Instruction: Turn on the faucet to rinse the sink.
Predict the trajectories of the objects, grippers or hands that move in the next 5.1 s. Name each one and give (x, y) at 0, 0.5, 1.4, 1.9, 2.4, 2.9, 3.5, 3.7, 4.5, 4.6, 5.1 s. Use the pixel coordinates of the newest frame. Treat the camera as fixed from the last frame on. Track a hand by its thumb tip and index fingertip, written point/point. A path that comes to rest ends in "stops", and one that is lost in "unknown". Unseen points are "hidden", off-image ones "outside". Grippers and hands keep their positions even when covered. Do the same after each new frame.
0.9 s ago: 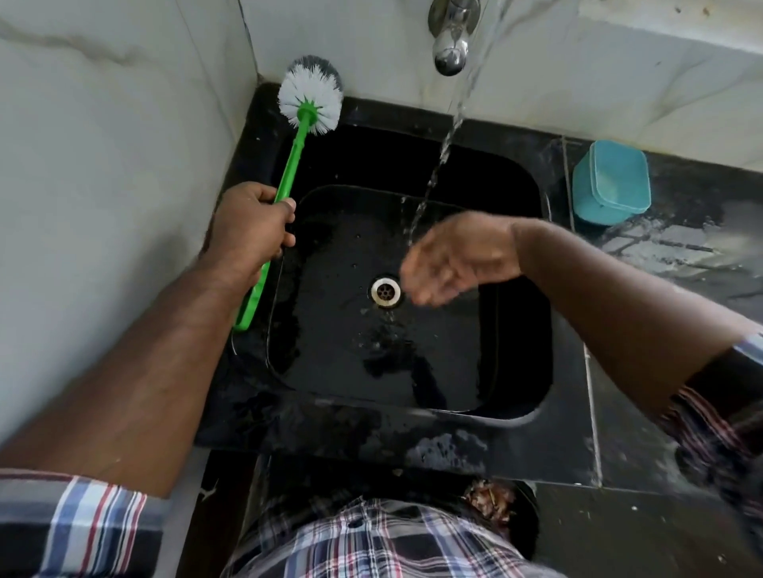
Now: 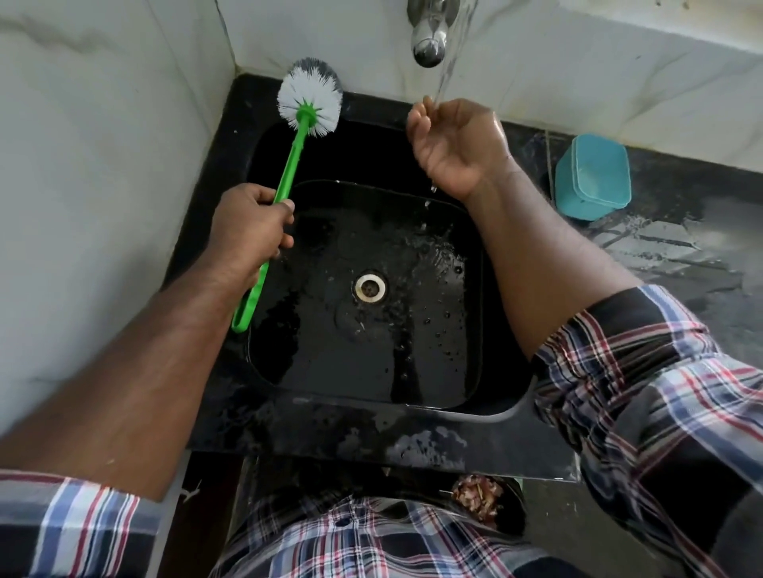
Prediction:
green-handled brush with white bristles: (286, 185) (312, 182) (288, 191) (283, 191) (263, 197) (263, 198) (252, 195) (247, 193) (199, 217) (198, 219) (287, 201)
left hand: (288, 198)/(288, 197) (311, 200)/(312, 198) (291, 205)/(287, 200) (285, 208)/(286, 210) (266, 212)/(261, 211) (265, 216)/(261, 211) (253, 210)/(253, 210) (248, 212)/(248, 212) (198, 252)/(183, 235) (196, 253)/(181, 235) (307, 205)/(304, 218)
right hand: (427, 117)/(422, 109) (458, 211)/(451, 216) (460, 153)/(454, 158) (421, 156)/(406, 156) (403, 202)/(392, 210) (412, 190)/(397, 189) (386, 189)/(368, 190) (384, 218)/(365, 215) (310, 211)/(293, 212) (323, 219)/(305, 217) (402, 157)/(387, 149)

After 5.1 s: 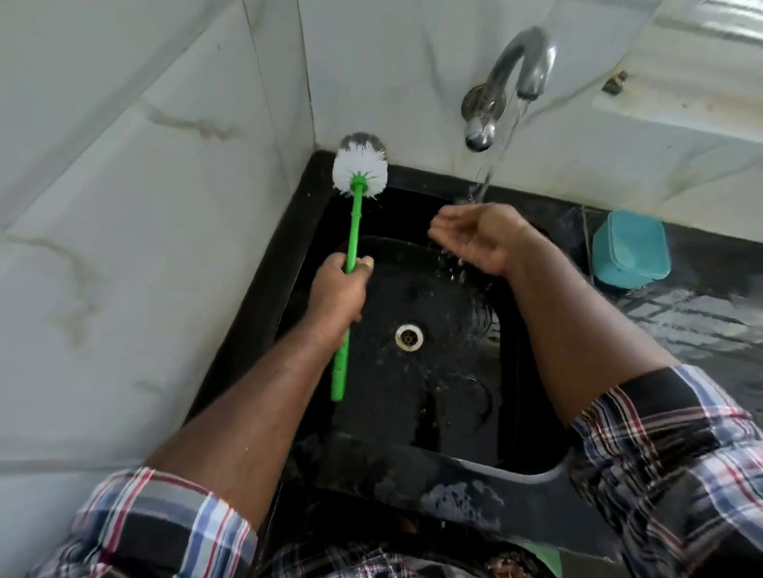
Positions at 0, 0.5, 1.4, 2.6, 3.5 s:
green-handled brush with white bristles: (352, 253) (450, 213) (374, 235) (470, 352) (653, 418)
left hand: (368, 257)/(363, 268) (482, 219)/(478, 216) (396, 244)/(396, 240) (472, 333)/(476, 359) (662, 443)/(661, 440)
right hand: (452, 222)/(439, 215) (503, 170)/(501, 161) (476, 231)/(471, 230) (463, 321)/(465, 325) (635, 403)/(640, 403)

